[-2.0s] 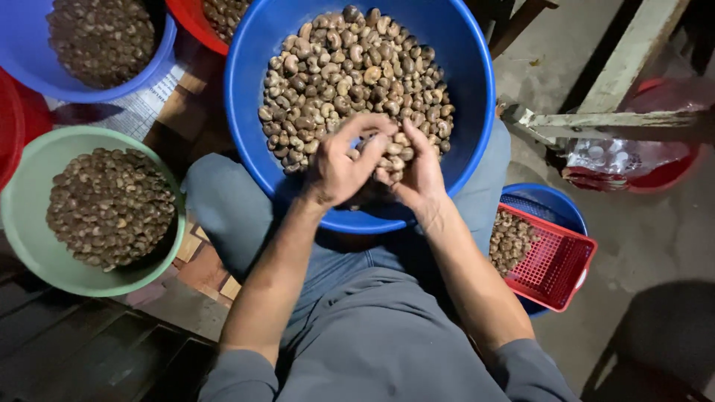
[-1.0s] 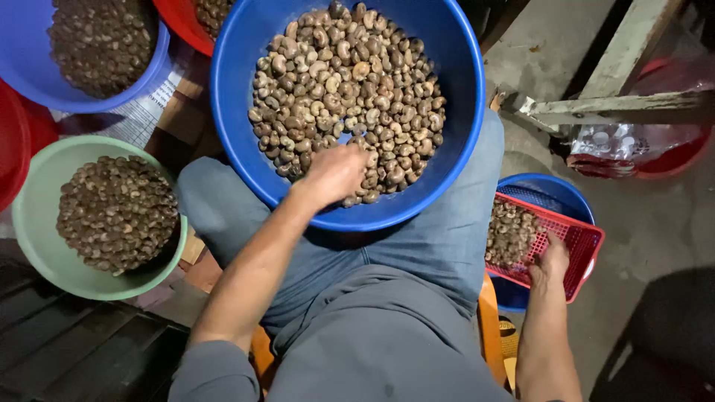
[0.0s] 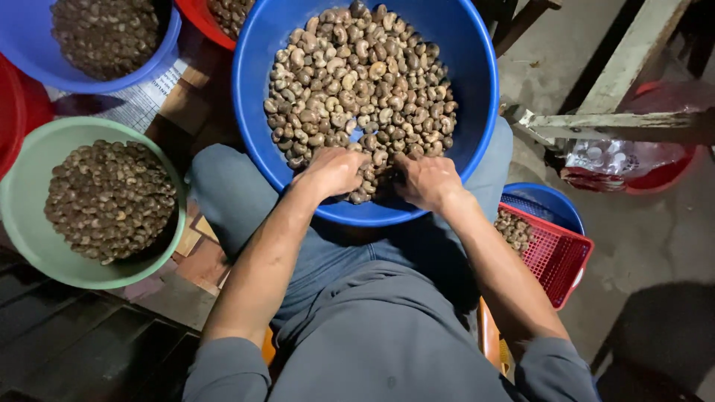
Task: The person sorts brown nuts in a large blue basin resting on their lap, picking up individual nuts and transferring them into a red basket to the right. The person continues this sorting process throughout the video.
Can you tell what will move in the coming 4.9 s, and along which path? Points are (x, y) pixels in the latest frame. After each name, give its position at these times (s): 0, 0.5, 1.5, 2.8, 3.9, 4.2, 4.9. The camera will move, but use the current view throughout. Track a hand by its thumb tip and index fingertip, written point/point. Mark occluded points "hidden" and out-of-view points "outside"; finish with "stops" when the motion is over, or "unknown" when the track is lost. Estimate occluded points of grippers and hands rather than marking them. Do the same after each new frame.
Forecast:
left hand: (358, 178)/(365, 166) (363, 174)/(352, 163) (356, 154)/(353, 152) (354, 170)/(345, 161) (358, 159)/(356, 160) (362, 161)/(352, 148) (369, 152)/(368, 152)
right hand: (402, 194)/(402, 163) (411, 146)/(410, 153) (379, 184)/(385, 181) (371, 163)/(380, 151) (385, 153)/(387, 132) (381, 154)/(389, 140) (413, 108)/(404, 132)

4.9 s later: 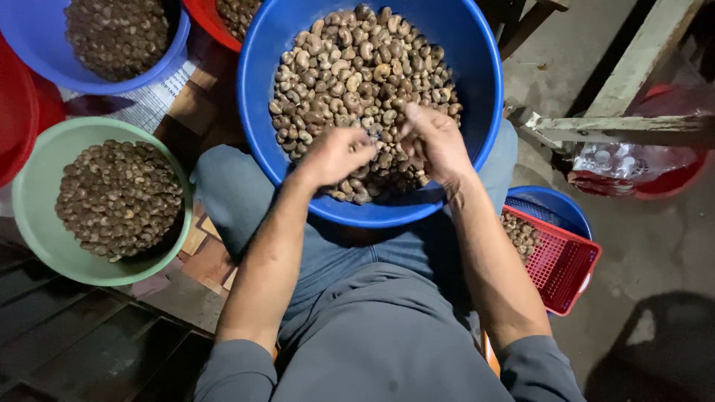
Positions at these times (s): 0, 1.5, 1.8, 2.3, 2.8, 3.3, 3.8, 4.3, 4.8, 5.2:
handful of brown nuts: (418, 145) (385, 171) (402, 168) (568, 205) (531, 252) hidden hidden hidden hidden hidden
left hand: (370, 150)/(368, 151) (394, 138)/(394, 132) (406, 154)/(408, 140) (446, 170)/(462, 151) (373, 128)/(371, 98) (337, 120)/(352, 104) (340, 118)/(339, 114) (331, 97)/(331, 99) (349, 130)/(349, 126) (346, 136)/(349, 120)
right hand: (412, 105)/(403, 130) (408, 128)/(373, 144) (419, 131)/(389, 140) (603, 182)/(568, 174) (563, 241)/(552, 246) (504, 133)/(506, 119) (366, 145)/(364, 118) (372, 147)/(369, 127) (385, 114)/(380, 110) (364, 161)/(370, 138)

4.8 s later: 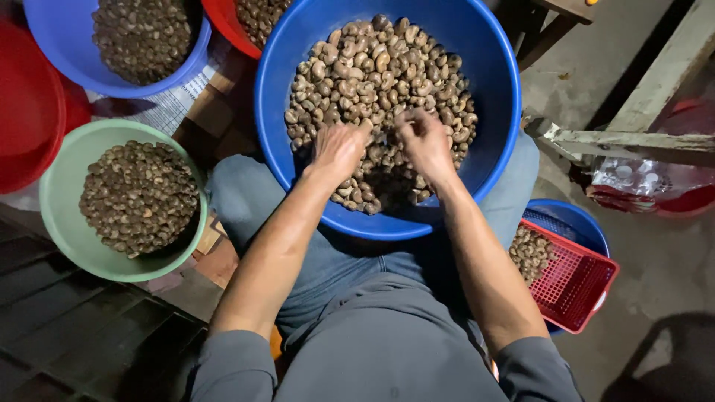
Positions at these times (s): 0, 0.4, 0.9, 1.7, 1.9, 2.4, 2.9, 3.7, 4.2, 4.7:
handful of brown nuts: hidden hidden hidden hidden hidden hidden hidden (412, 135) (419, 134) (427, 133)
left hand: (362, 140)/(363, 136) (360, 146)/(363, 130) (352, 132)/(355, 129) (367, 136)/(366, 133) (371, 127)/(366, 131) (369, 123)/(371, 127) (381, 128)/(373, 130) (362, 141)/(359, 135) (368, 99)/(377, 101) (371, 134)/(372, 127)
right hand: (398, 127)/(395, 122) (376, 171)/(383, 149) (408, 121)/(397, 129) (393, 146)/(403, 130) (398, 133)/(406, 126) (399, 124)/(406, 123) (400, 135)/(407, 129) (416, 105)/(399, 112) (404, 156)/(399, 129) (429, 100)/(415, 106)

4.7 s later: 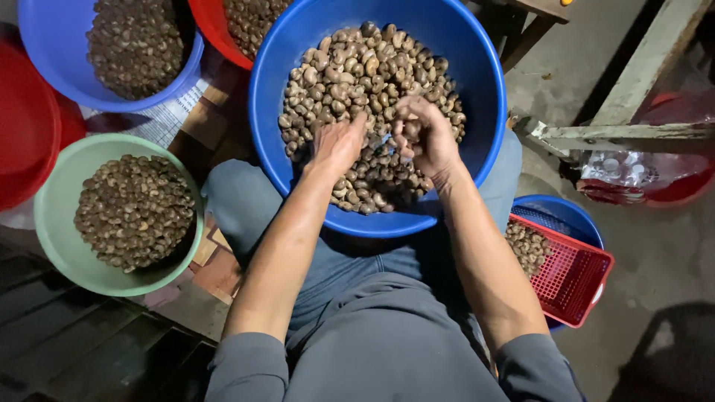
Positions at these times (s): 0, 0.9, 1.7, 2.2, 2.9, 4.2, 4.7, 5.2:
handful of brown nuts: (412, 133) (382, 154) (551, 206) (530, 269) hidden hidden hidden hidden
left hand: (359, 137)/(360, 130) (385, 128)/(388, 117) (331, 156)/(334, 145) (343, 158)/(340, 148) (345, 158)/(342, 148) (360, 166)/(350, 160) (344, 111)/(354, 132) (342, 165)/(346, 160)
right hand: (412, 101)/(399, 107) (387, 110)/(373, 129) (579, 190)/(556, 190) (548, 275)/(547, 286) (432, 250)/(424, 233) (405, 151)/(407, 158) (388, 191)/(392, 166) (386, 151)/(383, 156)

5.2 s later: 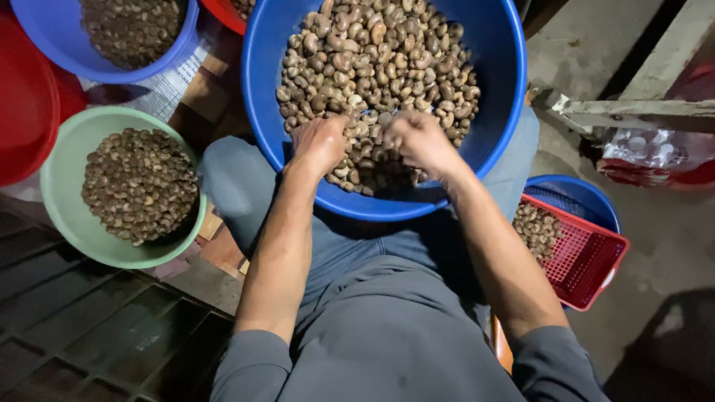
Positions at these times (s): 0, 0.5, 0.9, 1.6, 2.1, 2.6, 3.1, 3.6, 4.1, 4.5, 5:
handful of brown nuts: hidden hidden hidden hidden hidden (415, 119) (404, 130) (394, 140) (384, 149) (376, 132) (461, 142)
small bunch of brown nuts: hidden hidden hidden hidden (335, 134) (337, 134) (339, 135) (341, 135) (338, 112) hidden hidden
left hand: (344, 143)/(349, 138) (354, 113)/(350, 123) (353, 119)/(349, 124) (354, 150)/(350, 143) (346, 96)/(354, 95) (356, 153)/(356, 149) (356, 151)/(349, 147) (361, 100)/(362, 105) (334, 81)/(339, 86) (390, 115)/(390, 107) (339, 108)/(335, 112)
right hand: (391, 128)/(388, 133) (373, 147)/(371, 134) (366, 169)/(359, 137) (382, 112)/(386, 128) (376, 163)/(374, 137) (417, 87)/(400, 93) (386, 122)/(390, 127) (385, 158)/(389, 144) (369, 127)/(366, 131) (384, 109)/(372, 119) (475, 107)/(450, 115)

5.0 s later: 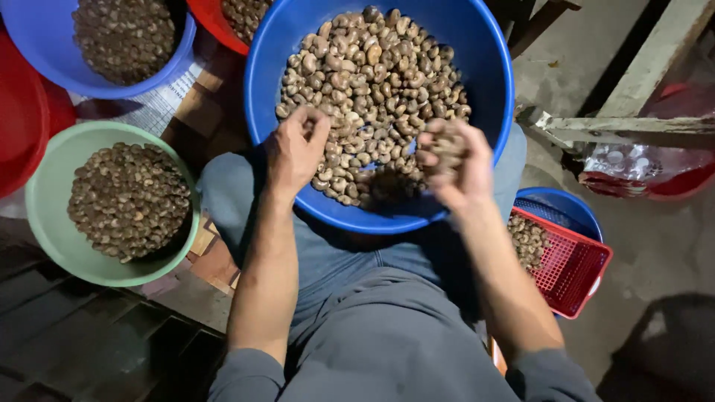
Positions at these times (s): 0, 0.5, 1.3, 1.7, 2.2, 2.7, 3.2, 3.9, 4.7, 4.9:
large blue plastic basin: (380, 97) (380, 97) (380, 97) (357, 103) (360, 113) stops
handful of brown nuts: (446, 151) (559, 243) hidden hidden hidden hidden hidden hidden hidden hidden
left hand: (328, 120)/(325, 124) (339, 185)/(331, 169) (351, 167)/(350, 165) (314, 129)/(326, 129) (325, 139)/(332, 135) (320, 112)/(331, 123) (349, 147)/(338, 149) (338, 110)/(344, 126) (352, 133)/(353, 132) (343, 118)/(352, 127)
right hand: (458, 117)/(435, 125) (578, 226)/(567, 229) (405, 178)/(408, 164) (358, 231)/(348, 222) (366, 200)/(366, 193) (358, 190)/(353, 183) (371, 191)/(371, 179) (373, 169)/(371, 155) (381, 167)/(379, 151) (384, 168)/(375, 153)

